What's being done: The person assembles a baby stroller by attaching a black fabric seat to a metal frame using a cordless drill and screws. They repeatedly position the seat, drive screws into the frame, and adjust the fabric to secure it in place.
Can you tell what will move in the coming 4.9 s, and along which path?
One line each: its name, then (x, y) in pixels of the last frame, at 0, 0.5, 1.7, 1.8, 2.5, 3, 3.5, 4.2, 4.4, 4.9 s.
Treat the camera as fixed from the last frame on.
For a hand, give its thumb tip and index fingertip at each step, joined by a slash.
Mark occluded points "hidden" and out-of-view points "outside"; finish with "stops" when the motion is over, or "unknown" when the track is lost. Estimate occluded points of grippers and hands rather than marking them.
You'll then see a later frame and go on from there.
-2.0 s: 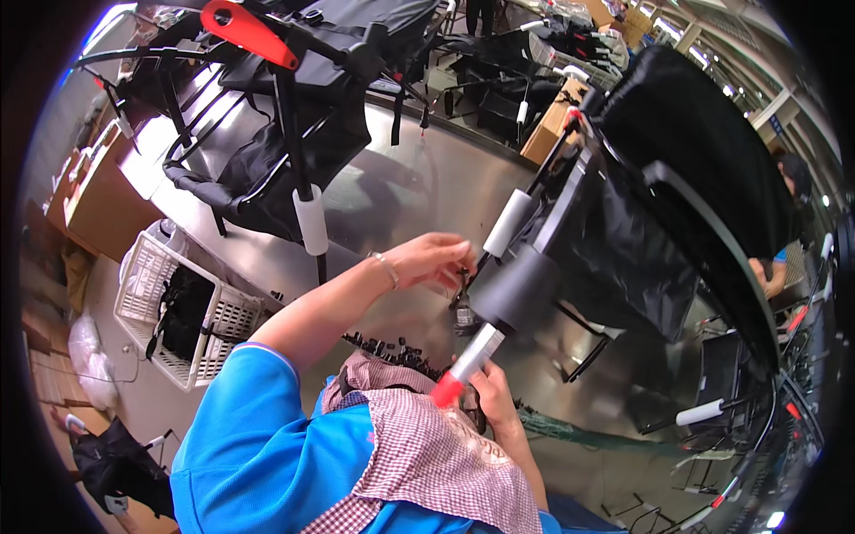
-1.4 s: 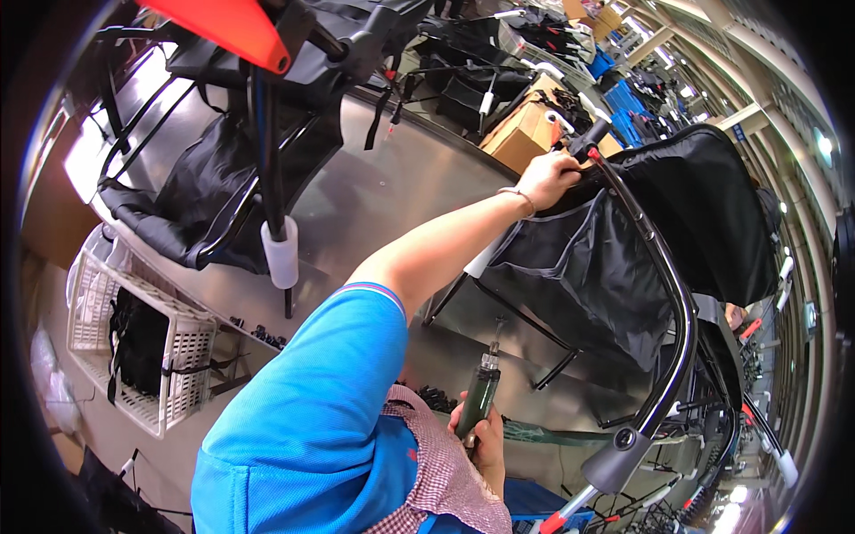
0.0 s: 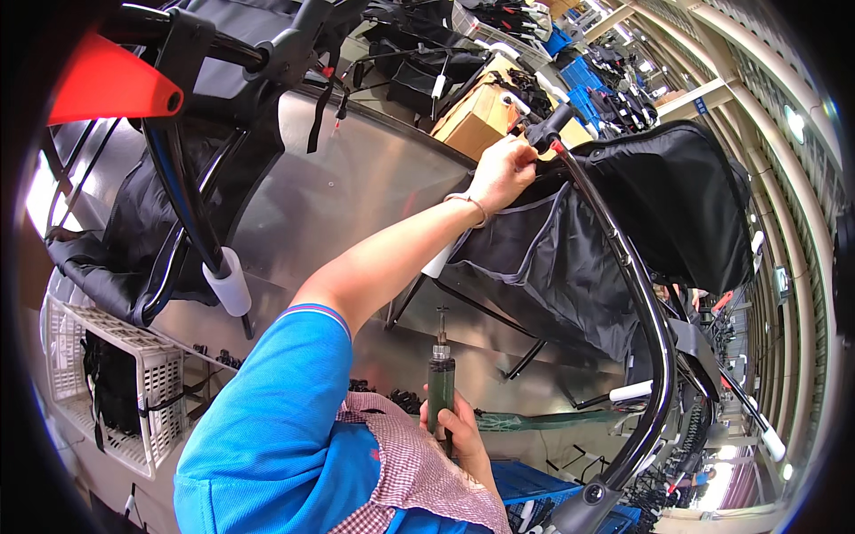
green electric screwdriver: (441, 392) (473, 344) (499, 273) (499, 270) (497, 273) (502, 271) (490, 287) (356, 339) (342, 362) (342, 385)
stroller frame with black fabric seat: (601, 247) (609, 250) (605, 248) (605, 247) (602, 249) (606, 252) (571, 247) stops
screw with black plastic clip: (442, 310) (496, 233) (539, 177) (539, 177) hidden hidden hidden hidden hidden hidden
left hand: (531, 167)/(530, 159) (540, 190)/(538, 176) (533, 185)/(537, 165) (533, 184)/(537, 164) (536, 177)/(537, 171) (537, 176)/(538, 173) (425, 235)/(438, 188) (206, 251)/(206, 238) (223, 348)/(224, 345) (272, 289)/(274, 298)
right hand: (442, 411)/(428, 388) (471, 384)/(456, 322) (502, 269)/(489, 249) (505, 265)/(490, 247) (512, 267)/(485, 245) (522, 254)/(489, 241) (530, 279)/(481, 246) (372, 352)/(345, 302) (346, 380)/(331, 334) (330, 430)/(336, 357)

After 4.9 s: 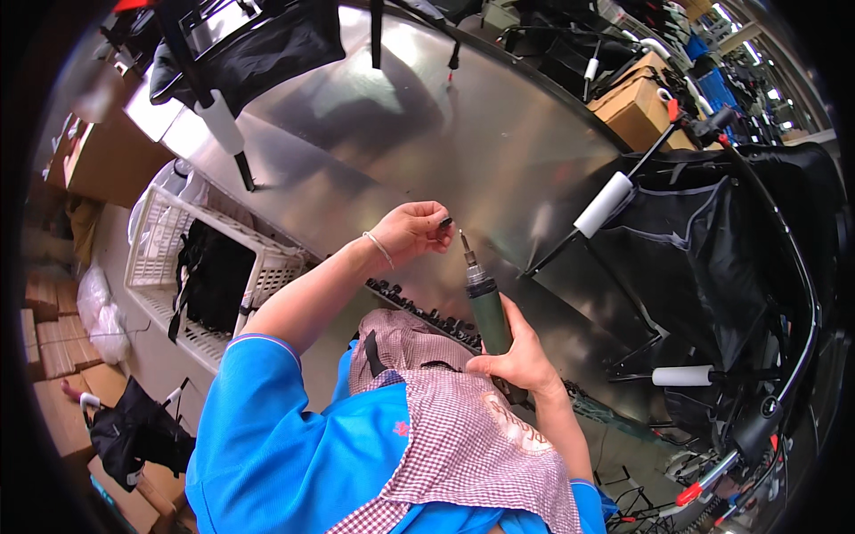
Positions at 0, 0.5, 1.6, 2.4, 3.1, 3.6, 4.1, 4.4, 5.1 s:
green electric screwdriver: (492, 323) (527, 333) (575, 337) (567, 338) (569, 335) (581, 326) (645, 261) (649, 249) (653, 241)
stroller frame with black fabric seat: (715, 260) (715, 260) (738, 257) (737, 252) (737, 251) (735, 256) stops
screw with black plastic clip: (446, 223) (507, 227) (601, 249) (594, 248) (594, 246) (610, 242) (688, 183) (682, 182) hidden
left hand: (441, 213)/(442, 222) (508, 214)/(507, 223) (674, 185)/(672, 166) (671, 162)/(669, 155) (671, 165)/(676, 160) (674, 178)/(679, 170) (680, 184)/(683, 165) (675, 186)/(684, 167) (678, 178)/(683, 170)
right hand: (466, 366)/(490, 296) (514, 377)/(514, 310) (538, 354)/(577, 319) (532, 353)/(570, 317) (535, 349)/(570, 313) (551, 335)/(583, 306) (635, 256)/(641, 245) (647, 240)/(644, 239) (653, 234)/(637, 243)

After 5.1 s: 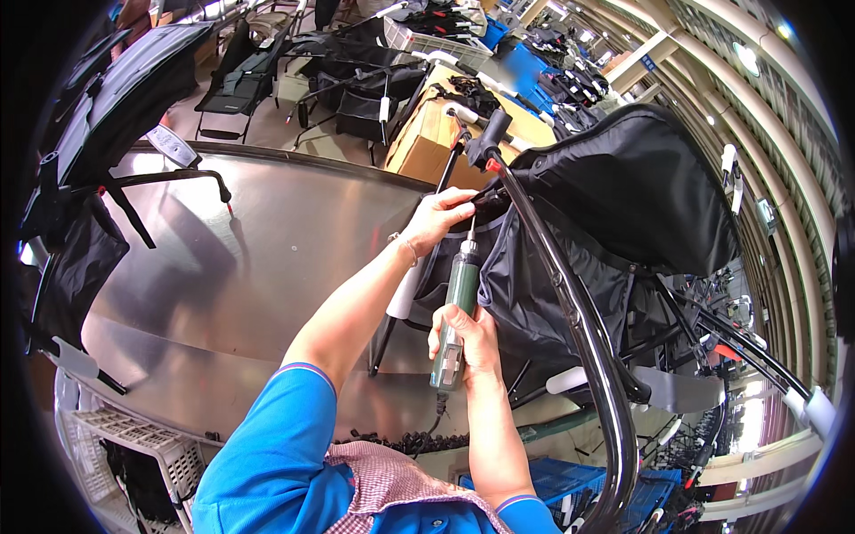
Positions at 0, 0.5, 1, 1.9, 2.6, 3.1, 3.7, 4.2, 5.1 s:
green electric screwdriver: (457, 310) (453, 306) (439, 377) (435, 469) (410, 472) (403, 481) (471, 484) (545, 463) (534, 461)
stroller frame with black fabric seat: (568, 254) (566, 248) (534, 234) (474, 294) (474, 294) (474, 294) (474, 294) (474, 294) (469, 243)
screw with black plastic clip: hidden hidden hidden hidden hidden (362, 402) (458, 405) (570, 391) (546, 392)
left hand: (473, 211)/(478, 197) (468, 208)/(474, 196) (420, 178)/(427, 171) (348, 430)/(352, 426) (307, 442)/(310, 440) (358, 401)/(360, 402) (458, 399)/(462, 401) (579, 295)/(575, 279) (566, 262)/(565, 254)
right hand: (450, 307)/(444, 315) (448, 298)/(441, 313) (449, 389)/(431, 354) (426, 482)/(423, 453) (400, 493)/(400, 462) (386, 506)/(400, 454) (473, 510)/(454, 471) (539, 487)/(535, 444) (527, 484)/(524, 450)

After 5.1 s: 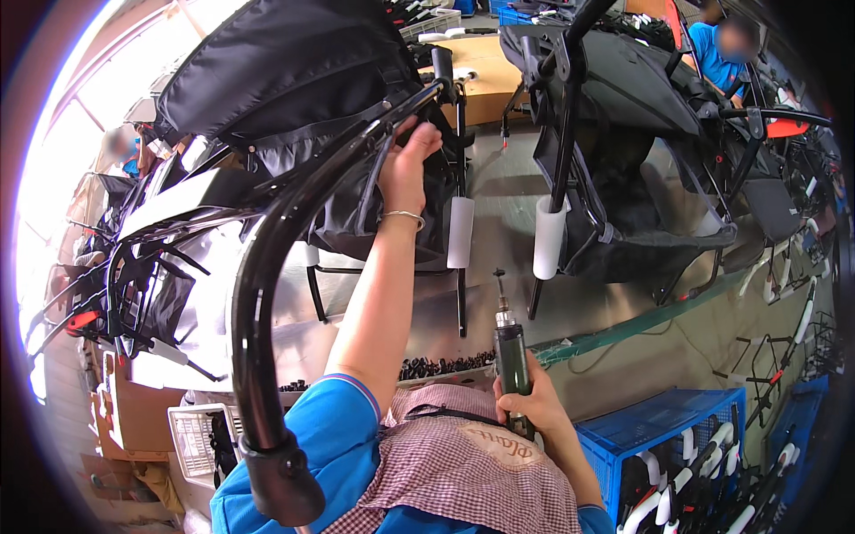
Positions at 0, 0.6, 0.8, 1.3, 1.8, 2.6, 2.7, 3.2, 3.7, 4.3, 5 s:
green electric screwdriver: (513, 371) (497, 373) (498, 374) (494, 365) (505, 376) (492, 358) (490, 327) (453, 227) (461, 223) (451, 212) (465, 262)
stroller frame with black fabric seat: (314, 167) (311, 150) (317, 154) (330, 147) (332, 151) (329, 153) (333, 151) (332, 152) (330, 149) (325, 148) (333, 195)
screw with black plastic clip: (498, 272) (485, 274) (490, 277) (485, 275) (485, 264) (484, 245) (475, 218) (429, 135) hidden hidden hidden
left hand: (415, 125)/(417, 120) (410, 135)/(406, 139) (415, 126)/(400, 135) (443, 136)/(430, 129) (461, 139)/(453, 132) (442, 145)/(440, 139) (444, 142)/(442, 138) (434, 139)/(440, 138) (436, 142)/(442, 133) (436, 135)/(443, 127) (460, 236)/(468, 226)
right hand: (496, 403)/(503, 358) (477, 401)/(486, 360) (477, 402)/(489, 368) (474, 393)/(487, 361) (482, 396)/(498, 365) (483, 356)/(485, 343) (477, 332)/(483, 317) (424, 261)/(450, 217) (436, 257)/(457, 220) (433, 236)/(450, 215) (484, 235)/(450, 245)

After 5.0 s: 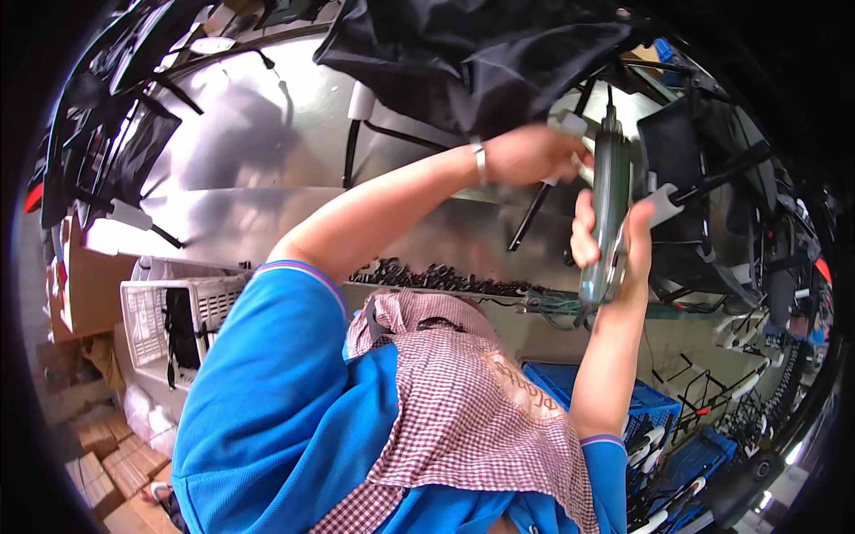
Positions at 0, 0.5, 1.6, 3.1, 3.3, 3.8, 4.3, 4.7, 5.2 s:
green electric screwdriver: (608, 214) (507, 290) (468, 301) (488, 310) (517, 299) (559, 315) (552, 310) (561, 313) (568, 314)
stroller frame with black fabric seat: (481, 47) (481, 47) (481, 47) (481, 47) (481, 47) (451, 13) outside (454, 5) (455, 2)
screw with black plastic clip: hidden hidden (351, 271) (466, 209) (505, 210) (579, 215) (560, 214) (560, 218) (567, 221)
left hand: (564, 163)/(574, 157) (396, 262)/(399, 259) (344, 276)/(347, 273) (465, 201)/(466, 209) (517, 175)/(524, 178) (607, 84)/(599, 55) (564, 49)/(557, 41) (563, 46)/(552, 33) (575, 60)/(565, 56)
right hand: (655, 207)/(584, 181) (512, 304)/(495, 271) (463, 326)/(459, 285) (460, 346)/(492, 275) (483, 330)/(526, 266) (531, 335)/(561, 282) (529, 334)/(553, 280) (535, 336)/(563, 281) (544, 336)/(568, 287)

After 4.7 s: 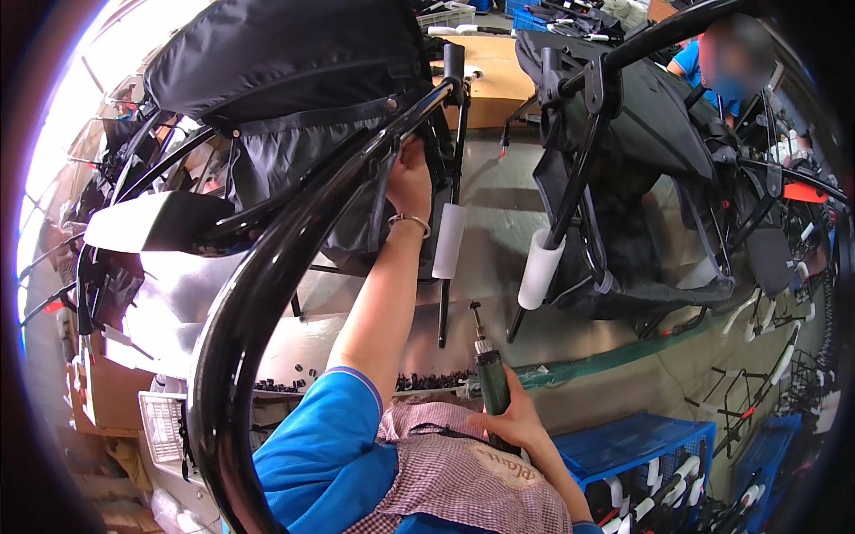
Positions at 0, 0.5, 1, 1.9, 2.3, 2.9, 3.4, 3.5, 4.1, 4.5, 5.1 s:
green electric screwdriver: (496, 394) (507, 393) (517, 397) (466, 247) (461, 230) (451, 232) (464, 226) (486, 278) (374, 345) (118, 354) hidden
stroller frame with black fabric seat: (314, 154) (308, 154) (313, 157) (312, 150) (317, 144) (316, 139) (341, 144) (341, 144) (341, 144) (272, 151) (371, 161)
screw with black plastic clip: (474, 304) (485, 305) (504, 307) hidden hidden hidden hidden hidden hidden hidden hidden
left hand: (424, 144)/(411, 136) (440, 152)/(429, 153) (450, 141)/(443, 137) (418, 157)/(412, 149) (418, 157)/(414, 148) (422, 155)/(420, 147) (452, 212)/(452, 192) (457, 299)/(466, 287) (306, 330)/(313, 321) (294, 242)/(300, 238) (296, 159)/(301, 165)
right hand: (467, 420)/(497, 362) (479, 419)/(509, 366) (491, 421)/(516, 370) (434, 281)/(460, 223) (429, 262)/(446, 216) (436, 218)/(434, 231) (457, 231)/(456, 232) (462, 276)/(461, 264) (369, 360)/(371, 329) (93, 236)/(85, 258) (121, 404)/(137, 423)

